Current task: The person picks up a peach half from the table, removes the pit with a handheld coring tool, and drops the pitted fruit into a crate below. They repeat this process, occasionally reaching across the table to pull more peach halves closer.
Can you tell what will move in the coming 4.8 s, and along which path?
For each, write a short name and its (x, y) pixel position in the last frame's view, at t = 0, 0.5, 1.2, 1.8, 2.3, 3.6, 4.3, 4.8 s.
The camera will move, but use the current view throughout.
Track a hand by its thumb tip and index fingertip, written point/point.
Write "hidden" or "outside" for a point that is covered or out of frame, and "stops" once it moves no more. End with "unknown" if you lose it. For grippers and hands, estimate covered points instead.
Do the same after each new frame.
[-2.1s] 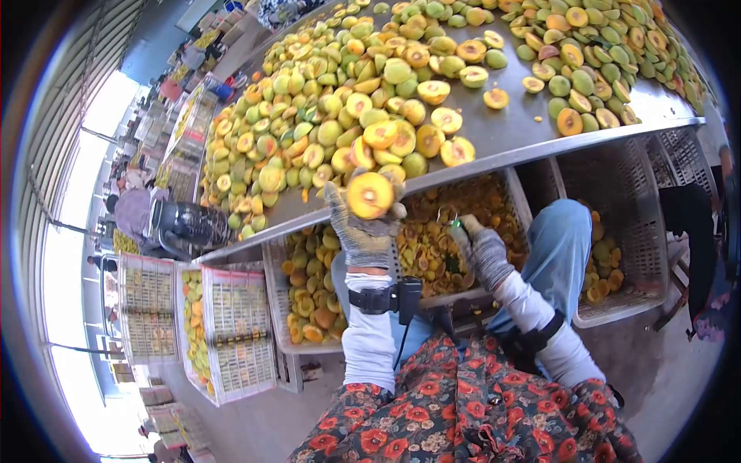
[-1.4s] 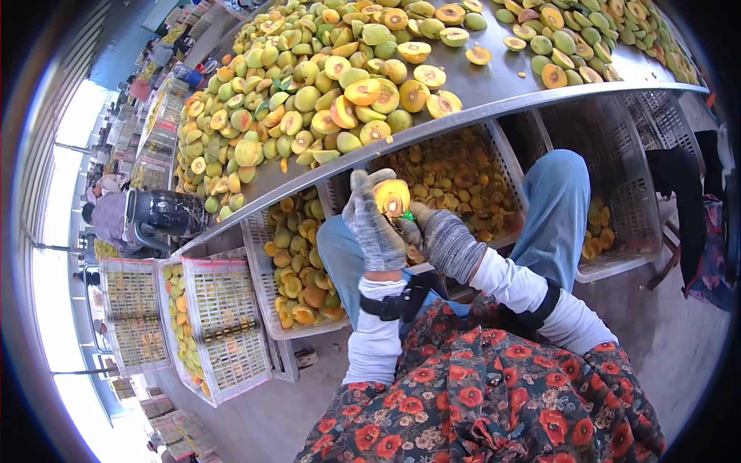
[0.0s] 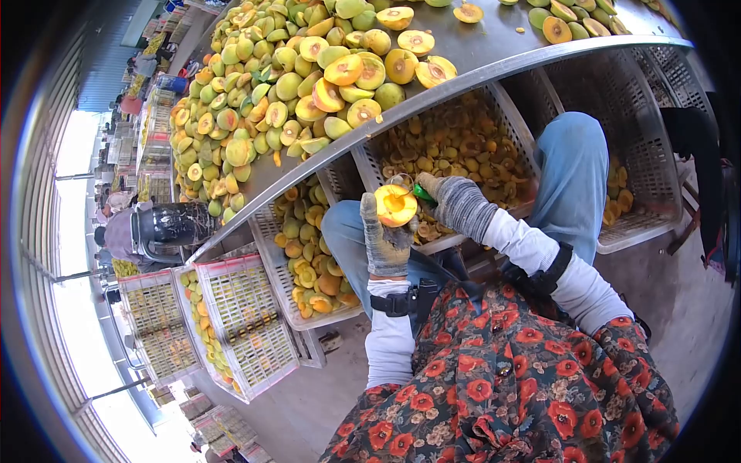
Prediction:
green-handled coring tool: (419, 192) (450, 177) (442, 185) (453, 166) (421, 203) (413, 259) (461, 183) (427, 191)
yellow peach half: (395, 205) (323, 223) hidden hidden hidden hidden hidden hidden
small yellow peach half: hidden hidden (331, 117) (315, 157) (394, 215) (394, 211) (376, 199) (413, 211)
left hand: (357, 195)/(390, 184) (309, 203)/(298, 204) (332, 118)/(319, 110) (272, 162)/(301, 134) (352, 213)/(376, 189) (369, 208)/(375, 196) (342, 198)/(367, 186) (378, 200)/(403, 195)
right hand: (419, 202)/(417, 182) (439, 183)/(447, 178) (429, 196)/(437, 191) (441, 170)/(441, 175) (406, 210)/(417, 206) (389, 238)/(403, 267) (441, 191)/(447, 183) (440, 199)/(433, 184)

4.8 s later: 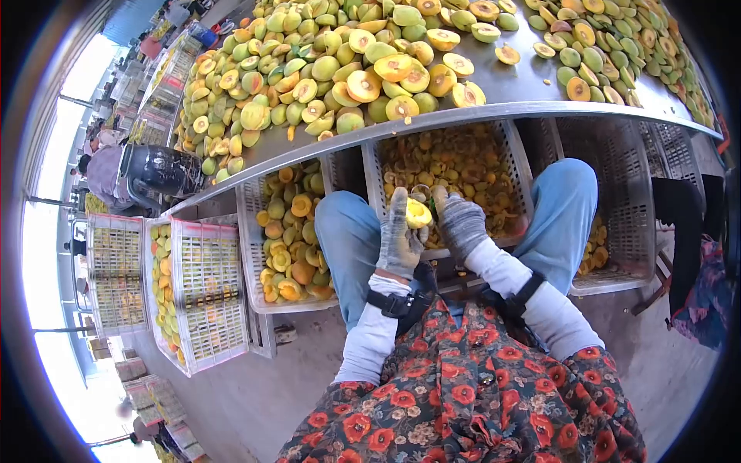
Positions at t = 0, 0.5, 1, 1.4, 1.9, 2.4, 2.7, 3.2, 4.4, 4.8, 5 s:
green-handled coring tool: (430, 200) (440, 208) (448, 202) (439, 194) (426, 213) (417, 221) (415, 229) (429, 248) (459, 195) (451, 203) (455, 203)
greenish peach half: hidden hidden (323, 121) (396, 198) (391, 202) (404, 207) (407, 218) (410, 216) hidden hidden hidden
orange-yellow peach half: (362, 86) (362, 86) (362, 86) (362, 86) (362, 86) (362, 86) (362, 86) (362, 86) (362, 86) (370, 95) (373, 99)
left hand: (388, 194)/(410, 197) (337, 125)/(315, 117) (278, 114)/(304, 98) (353, 162)/(384, 162) (338, 192)/(389, 180) (358, 184)/(406, 197) (388, 190)/(398, 211) (381, 190)/(409, 205) (355, 96)/(338, 96) (365, 96)/(345, 77) (369, 105)/(353, 82)
right hand: (440, 211)/(436, 195) (424, 210)/(431, 211) (433, 201)/(440, 201) (416, 194)/(416, 212) (412, 216)/(425, 215) (402, 225)/(416, 218) (398, 227)/(407, 227) (409, 221)/(419, 255) (442, 198)/(445, 202) (437, 209)/(449, 209) (442, 202)/(444, 206)

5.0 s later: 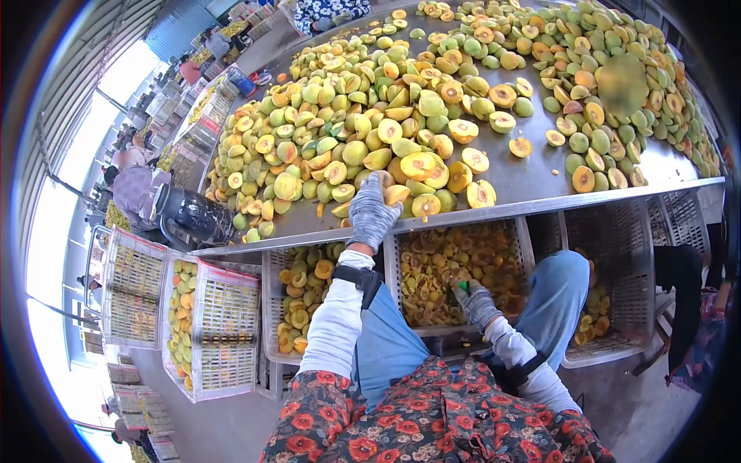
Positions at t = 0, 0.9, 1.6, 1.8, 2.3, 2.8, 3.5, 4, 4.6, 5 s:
green-handled coring tool: (462, 285) (469, 283) (426, 322) (424, 320) (430, 302) (483, 201) (682, 251) (631, 269) (437, 323) (431, 311)
orange-yellow peach half: (395, 194) (446, 300) (414, 308) (411, 310) (410, 295) (424, 308) (422, 302) (424, 304) (414, 306) (420, 301)
left hand: (391, 201)/(378, 178) (431, 279)/(450, 273) (375, 300)/(404, 290) (376, 304)/(398, 293) (380, 291)/(397, 281) (402, 291)/(418, 293) (400, 280)/(423, 285) (402, 278)/(429, 277) (370, 296)/(399, 285) (396, 290)/(406, 280)
right hand: (451, 283)/(452, 286) (445, 286)/(455, 281) (414, 327)/(431, 318) (415, 321)/(427, 314) (418, 304)/(432, 304) (466, 214)/(477, 186) (680, 249)/(669, 240) (624, 262)/(615, 262) (428, 327)/(438, 322) (423, 316)/(434, 296)

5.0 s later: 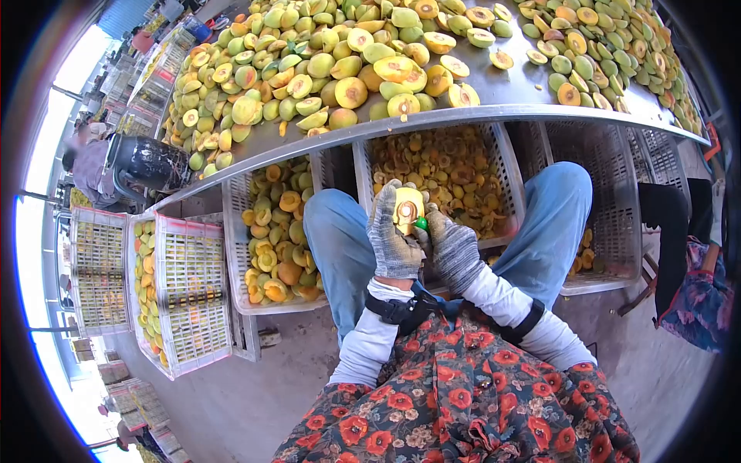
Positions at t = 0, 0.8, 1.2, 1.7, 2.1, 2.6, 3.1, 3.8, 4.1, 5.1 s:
green-handled coring tool: (420, 222) (418, 221) (427, 227) (446, 205) (425, 202) (443, 178) (447, 199) (417, 172) (408, 187) (446, 182)
orange-yellow peach half: (406, 210) (401, 209) (415, 207) (393, 202) (394, 215) (369, 212) hidden hidden hidden hidden
yellow peach half: hidden hidden hidden hidden hidden hidden hidden (352, 144) (393, 174) (389, 187)
left hand: (380, 193)/(389, 183) (382, 200)/(390, 187) (403, 182)/(405, 185) (361, 190)/(385, 188) (351, 198)/(392, 195) (336, 196)/(354, 199) (333, 97)/(316, 89) (308, 137)/(338, 119) (359, 162)/(373, 144) (354, 172)/(380, 171)
right hand: (411, 228)/(422, 204) (399, 245)/(395, 231) (413, 247)/(399, 231) (435, 198)/(444, 205) (417, 205)/(423, 200) (428, 187)/(437, 188) (430, 191)/(432, 199) (407, 178)/(412, 178) (398, 193)/(411, 181) (428, 180)/(434, 183)

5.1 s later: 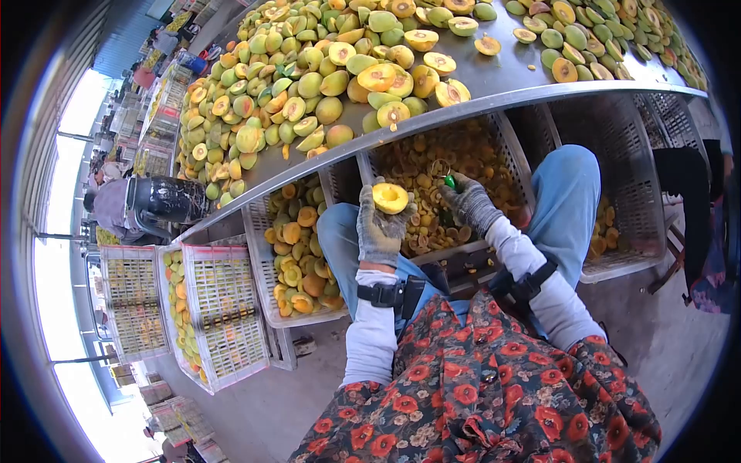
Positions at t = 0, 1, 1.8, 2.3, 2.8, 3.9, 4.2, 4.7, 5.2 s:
green-handled coring tool: (449, 182) (450, 197) (407, 185) (399, 221) (416, 242) (397, 222) (393, 234) (458, 196) (459, 197)
yellow peach half: (389, 197) (292, 220) hidden hidden hidden hidden hidden hidden hidden
yellow peach half: hidden hidden (322, 179) (377, 211) (391, 211) (377, 214) (376, 223) (401, 194) (433, 201)
left hand: (352, 188)/(378, 182) (295, 202)/(294, 206) (263, 180)/(307, 154) (318, 199)/(375, 187) (356, 196)/(376, 189) (324, 209)/(365, 191) (325, 214)/(370, 204) (365, 179)/(395, 168) (408, 174)/(420, 177)
right hand: (430, 182)/(437, 183) (435, 202)/(440, 199) (396, 193)/(403, 190) (392, 226)/(401, 215) (399, 225)/(396, 257) (385, 227)/(397, 220) (381, 237)/(393, 229) (442, 200)/(451, 194) (450, 192)/(449, 182)

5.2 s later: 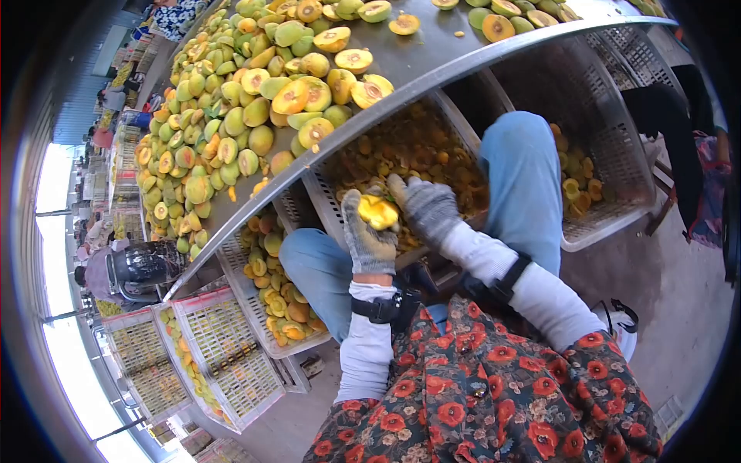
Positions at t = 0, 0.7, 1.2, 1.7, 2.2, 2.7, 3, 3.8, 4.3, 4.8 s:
green-handled coring tool: (411, 194) (415, 193) (434, 163) (342, 230) (344, 234) (372, 251) (400, 201) (361, 214) (392, 190) (365, 176)
orange-yellow peach half: (291, 96) (291, 96) (241, 131) (306, 227) (319, 222) (341, 223) (308, 225) (339, 245) hidden hidden
left hand: (343, 192)/(359, 189) (238, 153)/(229, 167) (218, 132)/(231, 127) (254, 241)/(295, 202) (289, 226)/(311, 204) (309, 217)/(326, 208) (271, 232)/(303, 213) (304, 237)/(314, 234) (285, 98)/(269, 135) (200, 207)/(234, 173)
right hand: (397, 195)/(393, 185) (400, 202)/(411, 194) (420, 165)/(419, 169) (335, 241)/(346, 225) (328, 241)/(341, 246) (349, 237)/(365, 263) (389, 207)/(397, 193) (365, 213)/(367, 205) (378, 199)/(387, 192) (355, 187)/(363, 185)

